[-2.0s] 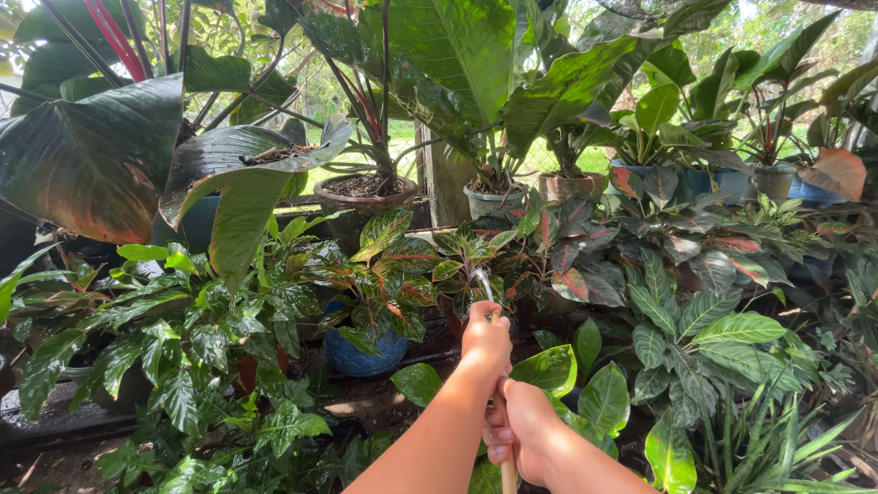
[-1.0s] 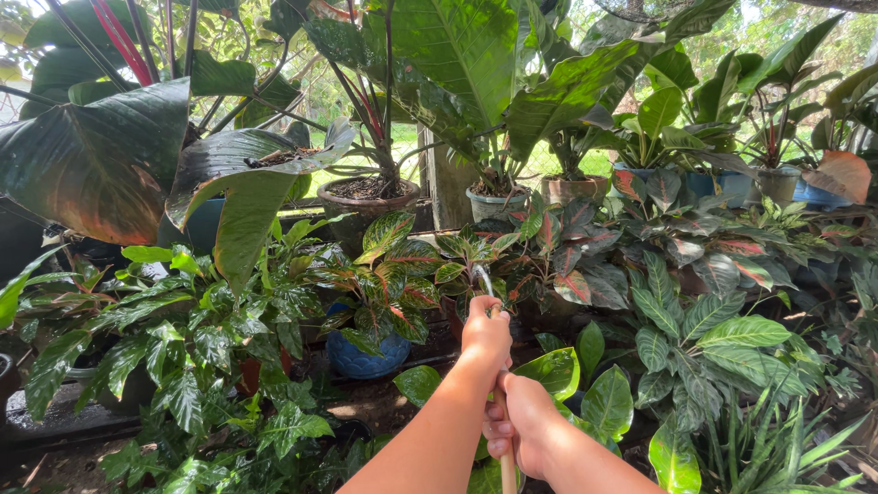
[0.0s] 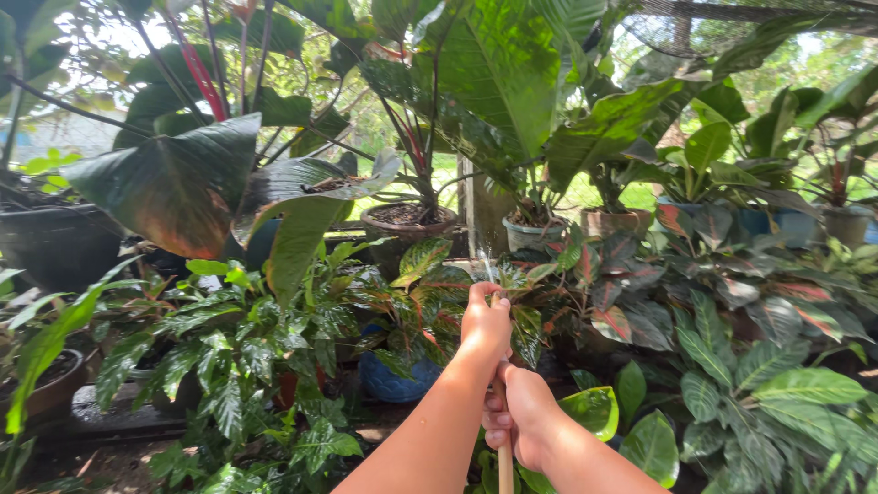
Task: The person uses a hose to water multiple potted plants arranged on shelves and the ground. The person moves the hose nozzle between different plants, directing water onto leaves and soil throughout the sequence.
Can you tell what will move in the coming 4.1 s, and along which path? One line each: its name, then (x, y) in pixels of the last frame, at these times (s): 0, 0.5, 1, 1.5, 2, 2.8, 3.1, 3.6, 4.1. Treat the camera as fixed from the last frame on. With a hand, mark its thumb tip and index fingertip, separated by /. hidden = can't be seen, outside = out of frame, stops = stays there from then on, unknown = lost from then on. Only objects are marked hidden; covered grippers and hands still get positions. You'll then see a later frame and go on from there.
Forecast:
beige garden hose: (505, 464) (468, 437) (431, 422) (433, 403) (464, 360) (491, 382) (499, 385) (483, 361) (448, 334)
left hand: (505, 301)/(497, 291) (463, 264)/(455, 254) (423, 239)/(416, 225) (430, 219)/(420, 205) (457, 174)/(445, 161) (507, 219)/(499, 208) (524, 228)/(517, 217) (487, 183)/(478, 170) (448, 136)/(435, 122)
right hand: (497, 362)/(493, 385) (455, 334)/(456, 358) (419, 307)/(419, 342) (419, 288)/(432, 325) (448, 246)/(462, 278) (488, 273)/(487, 302) (500, 278)/(494, 306) (472, 255)/(485, 287) (434, 212)/(447, 248)

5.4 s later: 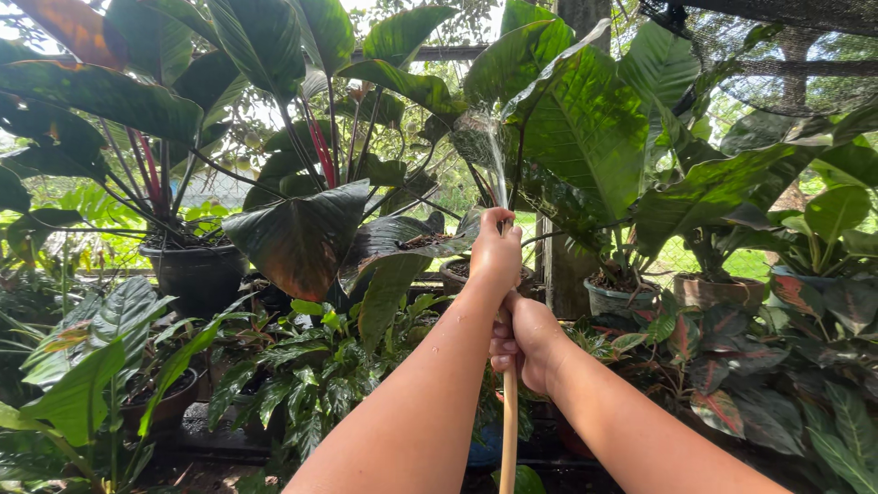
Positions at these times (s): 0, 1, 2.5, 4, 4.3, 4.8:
beige garden hose: (510, 401) (523, 447) (541, 453) (543, 459) (546, 461) (549, 464)
left hand: (518, 227)/(509, 216) (529, 282)/(520, 274) (543, 274)/(536, 265) (550, 282)/(536, 275) (554, 284)/(539, 278) (556, 287)/(539, 280)
right hand: (497, 287)/(503, 318) (513, 336)/(518, 365) (529, 328)/(536, 366) (526, 341)/(532, 369) (528, 341)/(534, 371) (535, 339)/(532, 371)

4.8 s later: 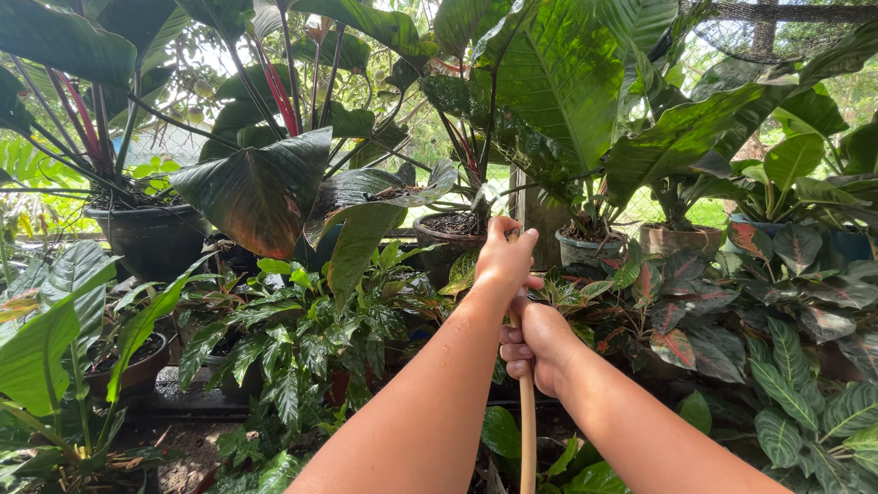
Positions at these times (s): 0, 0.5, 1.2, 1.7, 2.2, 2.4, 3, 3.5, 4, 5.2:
beige garden hose: (527, 403) (530, 403) (535, 399) (535, 400) (533, 398) (533, 399) (535, 403) (540, 408) (535, 423) (523, 434)
left hand: (533, 233)/(516, 227) (540, 233)/(522, 227) (548, 223)/(529, 218) (545, 224)/(526, 218) (541, 226)/(522, 220) (541, 229)/(522, 223) (543, 235)/(523, 228) (544, 240)/(525, 234) (536, 261)/(517, 255) (516, 271)/(498, 267)
right hand: (513, 285)/(509, 316) (512, 291)/(513, 315) (524, 279)/(518, 307) (521, 280)/(516, 307) (520, 280)/(514, 308) (520, 283)/(514, 310) (521, 286)/(515, 314) (525, 289)/(520, 320) (520, 311)/(516, 339) (505, 320)/(502, 350)

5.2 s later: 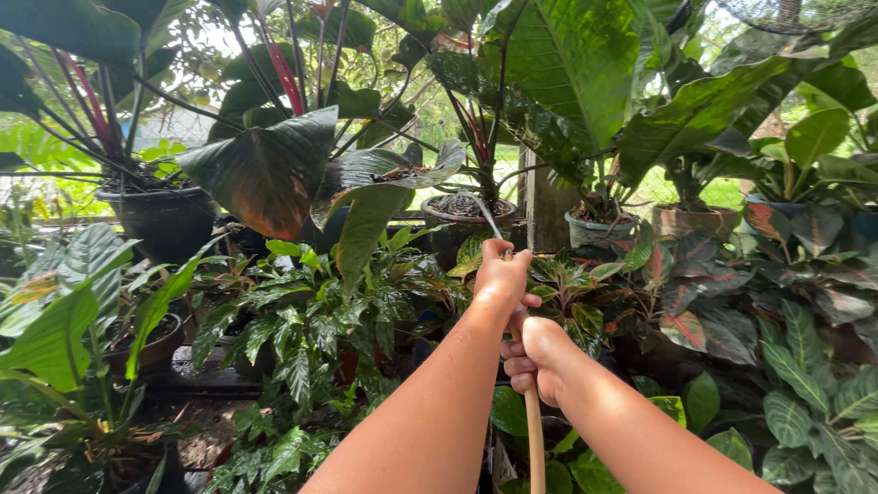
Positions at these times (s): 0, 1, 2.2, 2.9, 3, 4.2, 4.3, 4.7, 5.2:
beige garden hose: (532, 412) (552, 412) (553, 418) (537, 418) (534, 418) (575, 422) (577, 422) (577, 420) (572, 416)
left hand: (527, 252)/(509, 248) (553, 252)/(534, 247) (552, 256)/(534, 252) (530, 259)/(513, 256) (527, 260)/(510, 256) (573, 266)/(555, 260) (575, 266)/(555, 259) (579, 262)/(560, 257) (576, 255)/(556, 250)
right hand: (516, 301)/(512, 330) (535, 299)/(537, 329) (534, 308)/(538, 334) (519, 308)/(514, 334) (515, 308)/(511, 333) (557, 309)/(561, 345) (558, 311)/(561, 344) (560, 311)/(562, 341) (554, 308)/(556, 335)

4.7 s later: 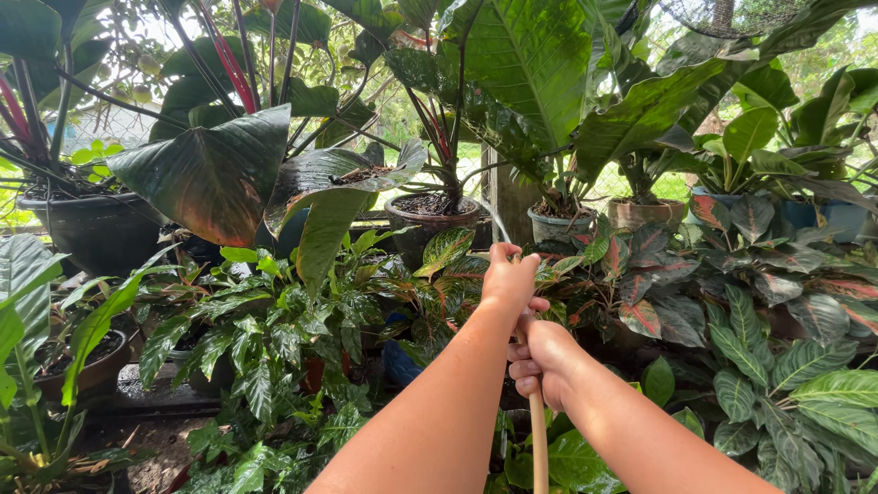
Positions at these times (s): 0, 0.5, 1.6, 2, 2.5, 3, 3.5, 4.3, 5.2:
beige garden hose: (538, 414) (533, 411) (502, 418) (509, 419) (526, 415) (525, 409) (526, 410) (518, 422) (504, 422)
left hand: (535, 257)/(517, 252) (532, 250)/(513, 246) (490, 256)/(474, 254) (489, 267)/(481, 259) (508, 262)/(500, 252) (511, 252)/(501, 242) (514, 248)/(504, 238) (503, 264)/(493, 254) (474, 265)/(465, 256)
right hand: (517, 307)/(520, 337) (511, 304)/(514, 331) (476, 314)/(477, 334) (489, 318)/(487, 339) (500, 307)/(510, 340) (501, 301)/(507, 331) (507, 299)/(512, 331) (492, 312)/(504, 343) (475, 318)/(485, 343)

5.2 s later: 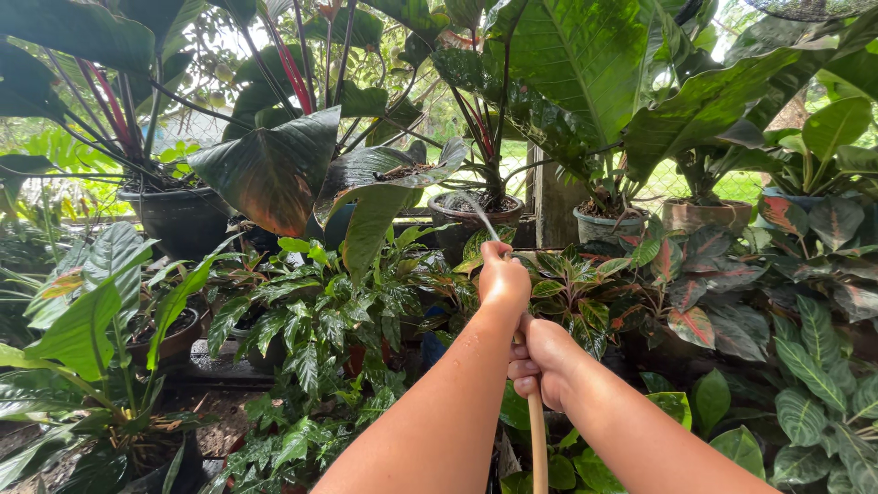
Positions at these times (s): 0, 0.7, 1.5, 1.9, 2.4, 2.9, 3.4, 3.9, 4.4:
beige garden hose: (536, 414) (567, 425) (545, 427) (541, 421) (556, 417) (576, 400) (582, 398) (577, 393) (576, 379)
left hand: (513, 261)/(505, 251) (542, 263)/(533, 253) (532, 259)/(523, 251) (527, 258)/(520, 250) (542, 263)/(533, 254) (565, 250)/(556, 242) (568, 249)/(558, 241) (565, 241)/(555, 232) (568, 218)/(556, 206)
right hand: (512, 311)/(520, 336) (544, 314)/(557, 344) (526, 311)/(533, 342) (518, 307)/(527, 336) (535, 310)/(548, 337) (559, 296)/(576, 324) (564, 299)/(580, 322) (562, 287)/(572, 316) (561, 278)/(573, 300)

